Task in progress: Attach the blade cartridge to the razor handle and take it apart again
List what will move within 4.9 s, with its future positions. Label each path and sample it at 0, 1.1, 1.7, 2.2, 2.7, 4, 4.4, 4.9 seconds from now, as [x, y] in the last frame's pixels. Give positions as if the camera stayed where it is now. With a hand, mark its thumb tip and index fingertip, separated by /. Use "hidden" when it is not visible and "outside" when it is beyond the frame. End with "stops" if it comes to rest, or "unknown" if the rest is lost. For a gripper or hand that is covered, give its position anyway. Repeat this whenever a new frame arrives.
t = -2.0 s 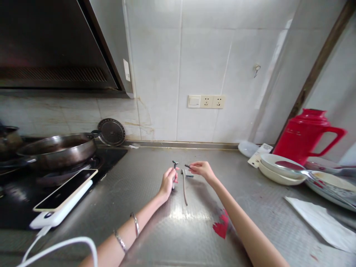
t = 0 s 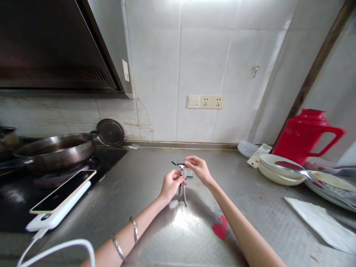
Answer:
black and silver razor handle: [181, 177] [176, 176] [173, 176] [179, 180] [179, 180] [178, 183] stops
dark green blade cartridge: [181, 164] [171, 160] [169, 162] [177, 169] [178, 169] [177, 170] [177, 170] hidden
left hand: [186, 175]/[183, 175] [181, 169]/[176, 170] [175, 167]/[171, 172] [170, 164]/[170, 173] [168, 164]/[169, 173] [176, 165]/[174, 161] [176, 164]/[175, 160] [183, 165]/[181, 160]
right hand: [185, 163]/[186, 161] [183, 167]/[184, 169] [173, 181]/[177, 185] [177, 182]/[180, 183] [179, 182]/[181, 183] [207, 171]/[207, 169] [207, 171]/[206, 169] [203, 167]/[202, 163]

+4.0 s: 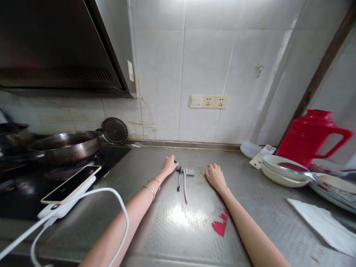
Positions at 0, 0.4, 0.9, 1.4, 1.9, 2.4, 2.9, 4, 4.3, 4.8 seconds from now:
dark green blade cartridge: [176, 162] [177, 162] [182, 160] [183, 167] [186, 170] [186, 168] [190, 169] stops
left hand: [178, 163]/[175, 159] [177, 163]/[177, 159] [185, 164]/[183, 158] [185, 172]/[184, 166] [185, 173]/[184, 169] [183, 171]/[183, 168] [183, 173]/[181, 172] [182, 179]/[179, 181] stops
right hand: [208, 170]/[208, 168] [208, 170]/[208, 168] [204, 166]/[203, 162] [187, 168]/[186, 168] [188, 170]/[187, 169] [190, 169]/[188, 168] [195, 169]/[193, 169] stops

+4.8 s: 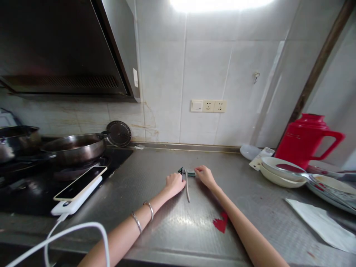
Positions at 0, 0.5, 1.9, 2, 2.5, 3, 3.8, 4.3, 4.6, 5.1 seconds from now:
black and silver razor handle: [182, 177] [185, 170] [235, 184] stops
white toothbrush: [187, 185] [187, 185] [189, 185] [188, 185] [200, 180] [205, 182] [245, 186] stops
dark green blade cartridge: [181, 169] [185, 162] [228, 171] stops
left hand: [183, 181]/[180, 181] [185, 175]/[182, 176] [188, 184]/[186, 185] [187, 183]/[185, 185] [198, 182]/[196, 183] [205, 183]/[199, 183] [186, 176]/[185, 174] [189, 178]/[189, 172] [190, 178]/[189, 169] [195, 181]/[192, 170]
right hand: [196, 170]/[194, 171] [186, 167]/[186, 168] [233, 179]/[233, 179] [233, 178]/[232, 178] [198, 169]/[199, 173] [199, 172]/[200, 175] [238, 179]/[238, 180] [240, 178]/[240, 179] [241, 176]/[239, 176] [212, 182]/[208, 171]

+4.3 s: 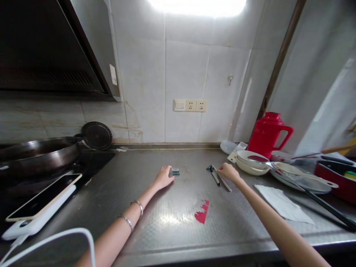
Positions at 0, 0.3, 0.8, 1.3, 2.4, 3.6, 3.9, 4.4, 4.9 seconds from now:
clear plastic cartridge case: [175, 172] [175, 172] [179, 174] [187, 177] [223, 173] stops
dark green blade cartridge: [176, 172] [175, 172] [179, 174] [187, 176] [223, 173] stops
left hand: [173, 177]/[173, 170] [174, 176]/[174, 168] [179, 179]/[176, 168] [183, 184]/[180, 168] [165, 174]/[164, 170] [140, 178]/[140, 174] stops
right hand: [219, 172]/[220, 172] [220, 170]/[219, 170] [194, 178]/[191, 168] [191, 183]/[188, 173] [226, 175]/[223, 167] [193, 177]/[192, 174] [193, 177]/[192, 175] [197, 174]/[196, 170] [217, 178]/[217, 178]

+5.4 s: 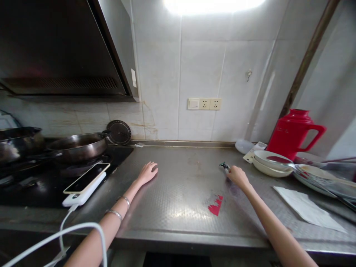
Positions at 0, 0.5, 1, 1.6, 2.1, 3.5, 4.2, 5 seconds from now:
black and silver razor handle: [228, 170] [199, 154] [187, 160] [173, 168] stops
white toothbrush: [237, 178] [237, 178] [237, 178] [237, 178] [237, 178] [236, 176] [207, 170] [185, 173]
dark green blade cartridge: [222, 165] [193, 147] [181, 153] [174, 160] stops
left hand: [157, 168]/[158, 165] [190, 158]/[189, 164] [188, 159]/[188, 167] [173, 167]/[173, 170] [175, 167]/[173, 169] [173, 166]/[171, 171] [177, 170]/[173, 174] [176, 170]/[174, 173]
right hand: [230, 174]/[228, 175] [203, 161]/[201, 160] [189, 165]/[189, 167] [195, 166]/[197, 174] [196, 169]/[194, 172] [235, 175]/[238, 178] [207, 171]/[209, 176] [184, 171]/[187, 173]

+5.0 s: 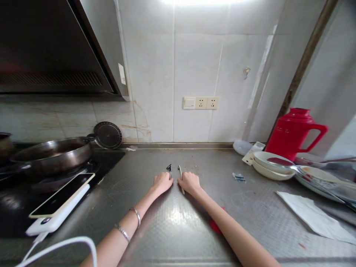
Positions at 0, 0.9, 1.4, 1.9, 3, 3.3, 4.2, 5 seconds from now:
clear plastic cartridge case: [239, 177] [239, 177] [239, 176] [238, 176] [190, 174] stops
dark green blade cartridge: [239, 177] [239, 177] [239, 176] [238, 176] [190, 174] stops
left hand: [172, 178]/[169, 181] [171, 171]/[168, 178] [166, 167]/[164, 174] [164, 168]/[162, 175] [163, 169]/[163, 175] [156, 168]/[156, 166] [151, 171]/[149, 166] [172, 172]/[167, 174]
right hand: [181, 178]/[183, 180] [209, 168]/[207, 166] [239, 181]/[240, 172] [235, 179]/[237, 171] [187, 179]/[189, 169] [201, 169]/[201, 164] [214, 171]/[211, 169] [214, 171]/[212, 169]

